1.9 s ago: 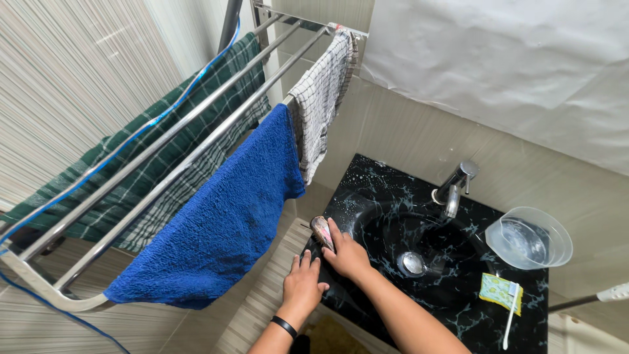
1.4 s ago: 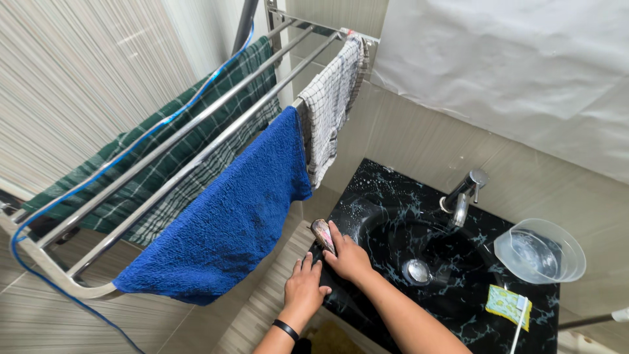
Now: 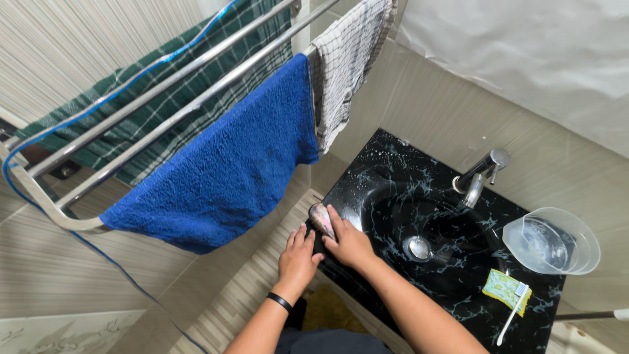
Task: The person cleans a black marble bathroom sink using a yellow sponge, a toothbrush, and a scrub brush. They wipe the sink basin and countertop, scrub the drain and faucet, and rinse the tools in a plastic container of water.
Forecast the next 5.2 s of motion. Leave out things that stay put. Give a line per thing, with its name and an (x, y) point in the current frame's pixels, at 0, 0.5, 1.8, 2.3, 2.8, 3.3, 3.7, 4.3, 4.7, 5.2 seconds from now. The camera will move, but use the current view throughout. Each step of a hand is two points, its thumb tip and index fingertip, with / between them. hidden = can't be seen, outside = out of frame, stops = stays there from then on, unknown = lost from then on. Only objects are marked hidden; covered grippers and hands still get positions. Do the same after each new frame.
wooden scrub brush: (322, 220) (321, 220) (346, 230) (328, 251) (289, 255) (326, 288) (348, 310) (341, 302) (313, 284) (314, 274)
left hand: (322, 258)/(312, 230) (322, 259)/(313, 232) (329, 276)/(327, 244) (300, 289)/(303, 256) (297, 296)/(293, 268) (330, 299)/(333, 301) (348, 310)/(353, 313) (332, 295)/(343, 299) (306, 276)/(319, 282) (312, 267)/(319, 275)
right hand: (325, 241)/(331, 204) (324, 240)/(329, 204) (342, 249)/(359, 216) (323, 273)/(340, 238) (290, 276)/(298, 243) (326, 322)/(324, 290) (361, 348)/(365, 317) (352, 338)/(366, 317) (320, 312)/(327, 301) (330, 300)/(337, 287)

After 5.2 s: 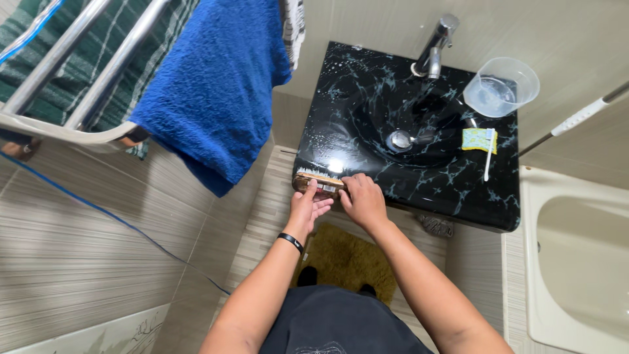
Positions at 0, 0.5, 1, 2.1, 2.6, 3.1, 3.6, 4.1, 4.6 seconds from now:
wooden scrub brush: (318, 183) (357, 180) (359, 172) (406, 187) (426, 181) (449, 195) (471, 204) (485, 209) (488, 209)
left hand: (314, 180)/(320, 187) (359, 185)/(363, 190) (356, 185)/(352, 167) (401, 207)/(405, 180) (415, 205)/(421, 176) (433, 219)/(443, 188) (450, 231)/(467, 198) (466, 238)/(481, 204) (477, 217)/(477, 192)
right hand: (342, 194)/(344, 181) (373, 198)/(372, 173) (366, 193)/(371, 169) (409, 205)/(417, 180) (429, 201)/(438, 177) (448, 214)/(459, 191) (472, 222)/(484, 199) (487, 228)/(497, 204) (488, 227)/(499, 204)

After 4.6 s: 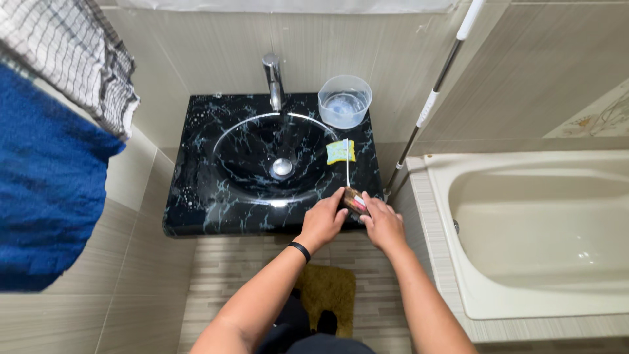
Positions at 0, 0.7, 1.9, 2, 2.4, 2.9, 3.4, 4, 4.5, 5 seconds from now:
wooden scrub brush: (355, 202) (349, 192) (338, 149) (338, 148) (342, 142) (340, 141) (349, 138) (360, 154) (365, 152) (367, 154)
yellow sponge with white toothbrush: (341, 151) (338, 145) (337, 103) (335, 106) (329, 111) stops
left hand: (344, 213)/(341, 190) (340, 154)/(329, 146) (331, 102)/(330, 100) (329, 101)/(330, 99) (335, 135)/(338, 128) (337, 150)/(348, 135) (345, 155)/(355, 138) (355, 169)/(364, 152) (361, 167)/(368, 150) (362, 170)/(368, 153)
right hand: (362, 218)/(365, 194) (355, 208)/(359, 184) (341, 165)/(348, 144) (341, 165)/(348, 145) (343, 158)/(350, 142) (345, 157)/(350, 141) (355, 158)/(359, 139) (363, 172)/(369, 153) stops

